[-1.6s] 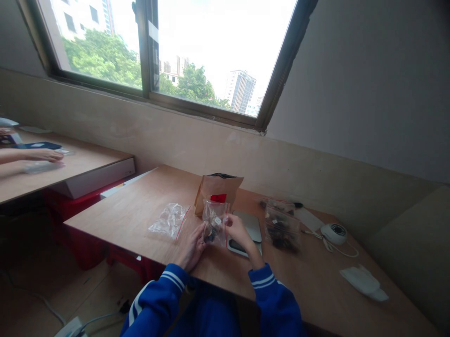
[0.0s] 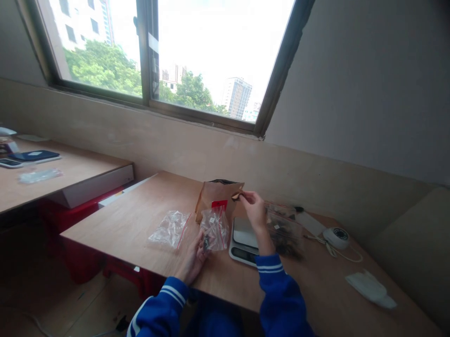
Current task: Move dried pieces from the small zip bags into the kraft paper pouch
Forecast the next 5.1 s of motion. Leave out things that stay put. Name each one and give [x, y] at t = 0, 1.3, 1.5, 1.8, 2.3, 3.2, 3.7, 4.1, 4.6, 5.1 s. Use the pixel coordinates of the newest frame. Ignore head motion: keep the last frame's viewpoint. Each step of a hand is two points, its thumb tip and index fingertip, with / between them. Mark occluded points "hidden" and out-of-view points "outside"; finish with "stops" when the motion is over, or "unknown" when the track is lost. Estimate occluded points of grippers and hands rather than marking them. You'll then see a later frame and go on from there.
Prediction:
dark dried pieces: hidden hidden hidden hidden hidden hidden [222, 233] [219, 234] [225, 178] [226, 180]
right hand: [238, 194]/[240, 194] [231, 181]/[225, 180] [233, 204]/[229, 204] [214, 233]/[213, 233] [211, 234]/[210, 230] [213, 235]/[214, 229] [210, 239]/[212, 234] [217, 236]/[220, 232] [229, 177]/[231, 174] [223, 178]/[226, 176]

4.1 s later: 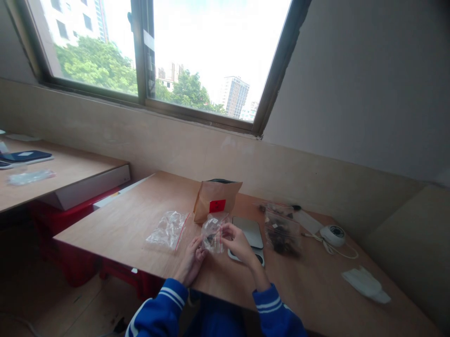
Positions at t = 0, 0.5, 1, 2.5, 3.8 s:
small clear zip bag: [214, 234] [214, 234] [214, 235] [225, 254] [171, 231]
small clear zip bag: [284, 238] [284, 238] [284, 238] [284, 238] [287, 251]
dark dried pieces: [218, 235] [224, 178] [225, 181] hidden hidden
left hand: [203, 237]/[204, 235] [202, 238]/[202, 236] [203, 238]/[202, 235] [217, 228]/[215, 233] [177, 233]/[176, 225]
right hand: [217, 238]/[219, 233] [228, 177]/[229, 174] [222, 179]/[225, 176] [238, 254]/[243, 243] [293, 238]/[291, 241]

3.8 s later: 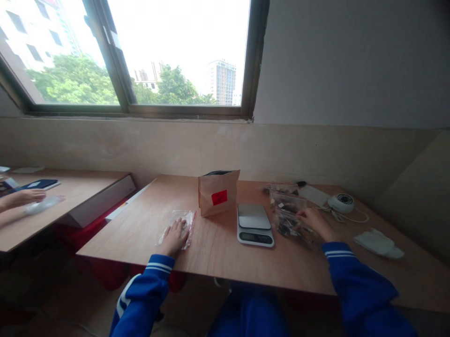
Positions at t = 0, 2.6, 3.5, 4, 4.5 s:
small clear zip bag: [295, 227] [225, 245] [222, 232] stops
left hand: [186, 230]/[184, 223] [214, 236]/[224, 230] [210, 227]/[214, 223] [214, 230]/[218, 227] [212, 229]/[217, 228]
right hand: [299, 214]/[297, 217] [236, 246]/[235, 245] [223, 229]/[219, 220] [217, 231]/[213, 223] [224, 227]/[221, 228]

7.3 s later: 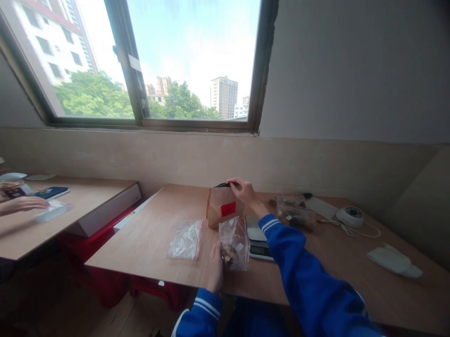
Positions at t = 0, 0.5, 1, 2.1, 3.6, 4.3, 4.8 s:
right hand: [230, 183]/[225, 183] [250, 213]/[244, 213] [237, 246]/[229, 237] [243, 235]/[243, 228] [233, 189]/[231, 194] [239, 243]/[233, 236] [235, 236]/[230, 233]

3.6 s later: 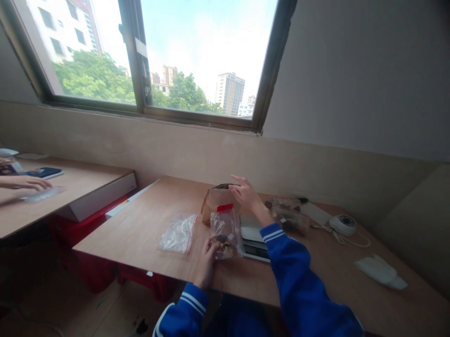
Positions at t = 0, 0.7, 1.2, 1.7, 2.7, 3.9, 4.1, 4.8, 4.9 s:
small clear zip bag: [226, 234] [224, 233] [227, 235] [225, 233] [224, 234] [223, 233] [223, 233] [230, 240] [235, 245]
dried brown slice: hidden [222, 238] [225, 235] [246, 206] hidden hidden hidden hidden hidden
tan dried piece: hidden hidden hidden hidden hidden [241, 195] [231, 175] hidden hidden
left hand: [219, 243]/[219, 236] [220, 243]/[219, 233] [221, 242]/[221, 231] [218, 240]/[219, 233] [217, 240]/[219, 234] [217, 240]/[218, 235] [217, 239]/[218, 235] [222, 246]/[220, 236] [225, 250]/[226, 240]
right hand: [231, 186]/[228, 191] [232, 241]/[226, 234] [228, 234]/[223, 230] [251, 204]/[249, 203] [238, 186]/[233, 184] [244, 198]/[244, 200] [236, 179]/[235, 181] [250, 244]/[243, 239] [252, 248]/[245, 243]

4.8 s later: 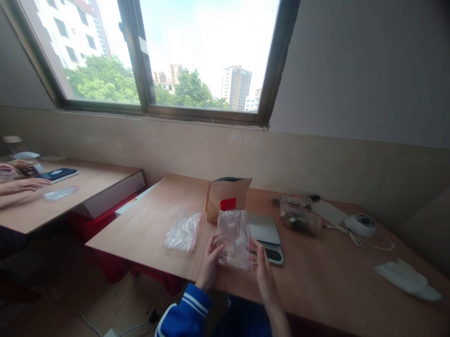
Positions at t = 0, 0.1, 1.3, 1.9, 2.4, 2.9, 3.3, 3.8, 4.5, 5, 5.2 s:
small clear zip bag: [234, 240] [238, 244] [217, 247] [185, 230] stops
small clear zip bag: [301, 221] [301, 221] [301, 221] [295, 218] [297, 222] [253, 252] [224, 260] [222, 265] [228, 275] [226, 269] [240, 268]
left hand: [225, 246]/[223, 235] [228, 250]/[230, 239] [210, 241]/[210, 236] [182, 227]/[182, 224] [181, 235]/[184, 231] [217, 254]/[223, 255] [226, 258]/[229, 267] [222, 256]/[220, 270] [224, 258]/[222, 269] [226, 260]/[220, 273] [219, 259]/[209, 275]
right hand: [254, 245]/[247, 239] [256, 249]/[249, 243] [276, 252]/[264, 248] [304, 215]/[301, 209] [306, 218]/[309, 223] [263, 252]/[263, 254] [231, 256]/[227, 261] [224, 259]/[220, 265] [224, 261]/[223, 268] [231, 257]/[233, 266] [263, 252]/[264, 260]

